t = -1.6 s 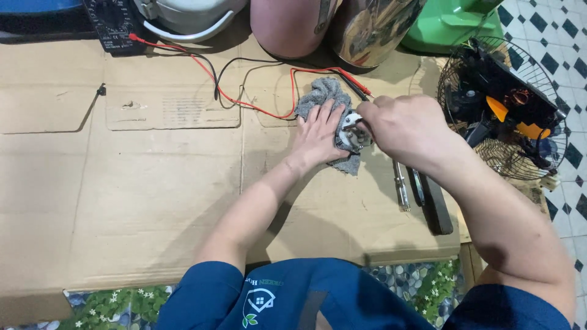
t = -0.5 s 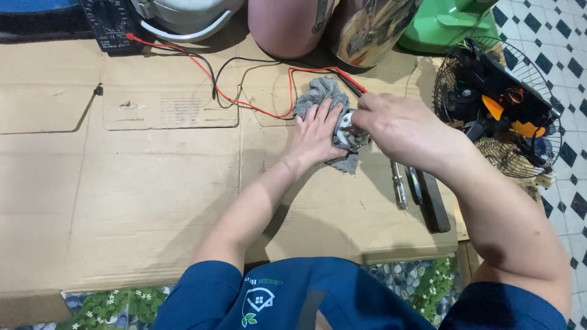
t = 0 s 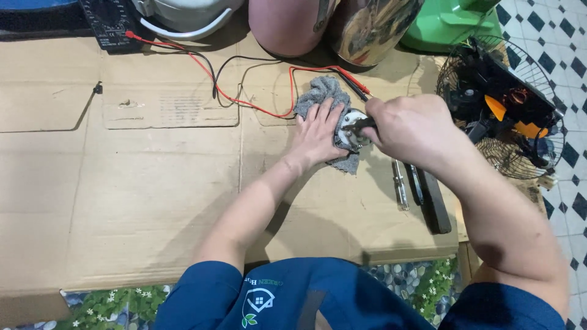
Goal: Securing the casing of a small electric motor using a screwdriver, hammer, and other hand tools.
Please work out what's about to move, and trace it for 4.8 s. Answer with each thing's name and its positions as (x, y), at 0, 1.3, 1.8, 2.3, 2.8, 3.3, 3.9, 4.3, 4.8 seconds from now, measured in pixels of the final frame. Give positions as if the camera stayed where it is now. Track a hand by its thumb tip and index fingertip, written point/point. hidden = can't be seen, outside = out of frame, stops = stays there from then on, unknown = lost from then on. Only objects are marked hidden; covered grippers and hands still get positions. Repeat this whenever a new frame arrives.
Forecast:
black-handled screwdriver: (365, 124) (402, 145) (382, 156) (403, 154) (401, 155) (386, 155) (427, 144) (408, 138) (408, 136)
right hand: (370, 129)/(379, 117) (408, 156)/(411, 144) (376, 174)/(380, 163) (408, 168)/(411, 155) (407, 165)/(409, 156) (386, 170)/(389, 160) (485, 137)/(469, 144) (441, 129)/(433, 131) (456, 124)/(447, 127)

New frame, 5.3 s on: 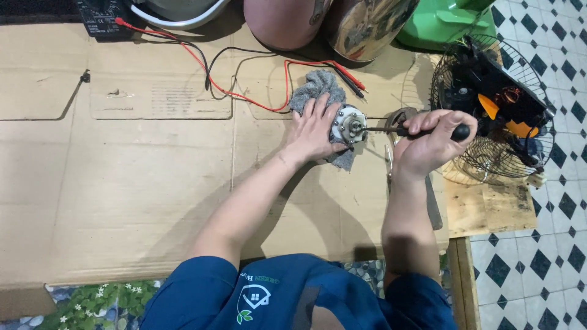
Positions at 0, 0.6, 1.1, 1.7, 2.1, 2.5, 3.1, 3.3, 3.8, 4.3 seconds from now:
black-handled screwdriver: (410, 132) (393, 106) (393, 111) (382, 122) (375, 101) (397, 112) (408, 126) (401, 117) (388, 107) (373, 121)
right hand: (465, 116)/(452, 119) (382, 104)/(391, 108) (382, 88)/(385, 98) (395, 128)/(370, 118) (368, 91)/(360, 97) (391, 92)/(393, 96) (438, 101)/(434, 104) (430, 93)/(411, 98) (364, 96)/(373, 106) (347, 137)/(359, 137)

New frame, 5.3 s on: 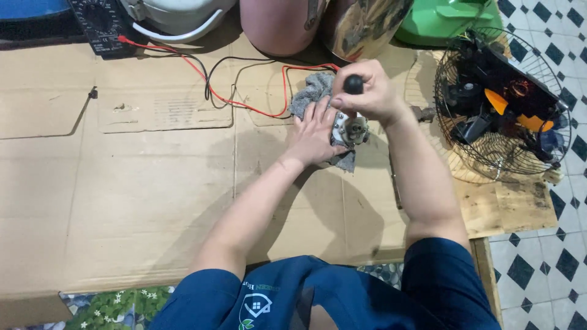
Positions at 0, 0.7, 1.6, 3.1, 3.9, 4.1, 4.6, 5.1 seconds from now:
black-handled screwdriver: (353, 92) (360, 90) (381, 95) (361, 126) (347, 120) (336, 130) (385, 113) (367, 109)
right hand: (330, 103)/(338, 104) (337, 84)/(343, 87) (356, 89)/(366, 84) (336, 146)/(344, 139) (317, 134)/(328, 131) (313, 148)/(322, 139) (398, 93)/(384, 96) (347, 111)/(348, 101)

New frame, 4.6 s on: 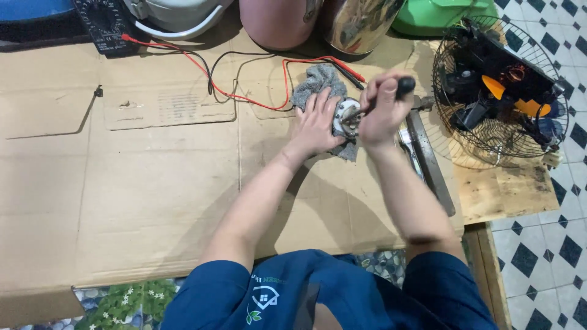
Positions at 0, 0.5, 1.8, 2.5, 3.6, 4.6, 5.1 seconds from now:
black-handled screwdriver: (385, 98) (368, 95) (397, 145) (372, 132) (400, 124) (385, 125) (387, 125)
right hand: (398, 78)/(384, 83) (349, 97)/(349, 88) (390, 153)/(386, 158) (357, 142)/(365, 149) (413, 107)/(404, 119) (376, 110)/(389, 102) (390, 115)/(387, 113)

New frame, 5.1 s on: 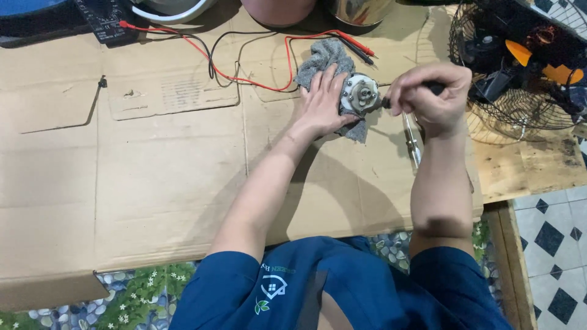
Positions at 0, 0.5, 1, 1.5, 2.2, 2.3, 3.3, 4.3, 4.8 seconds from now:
black-handled screwdriver: (400, 99) (405, 102) (414, 116) (397, 114) (380, 82) (369, 79) (403, 121) (393, 132) (407, 112)
right hand: (402, 88)/(399, 86) (414, 98)/(408, 96) (458, 110)/(446, 99) (422, 105)/(412, 113) (363, 63)/(366, 71) (344, 88)/(352, 84) (389, 117)/(393, 106) (387, 121)/(394, 126) (411, 96)/(415, 106)

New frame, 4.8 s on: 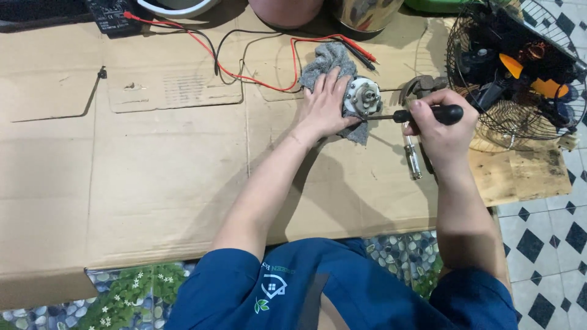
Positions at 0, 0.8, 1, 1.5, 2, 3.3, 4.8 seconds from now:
black-handled screwdriver: (410, 116) (396, 99) (396, 89) (403, 100) (398, 101) (428, 99) (424, 84)
right hand: (415, 100)/(417, 110) (383, 100)/(384, 101) (378, 98)/(379, 88) (405, 95)/(413, 89) (403, 96)/(418, 96) (439, 97)/(448, 89) (436, 87)/(442, 74)

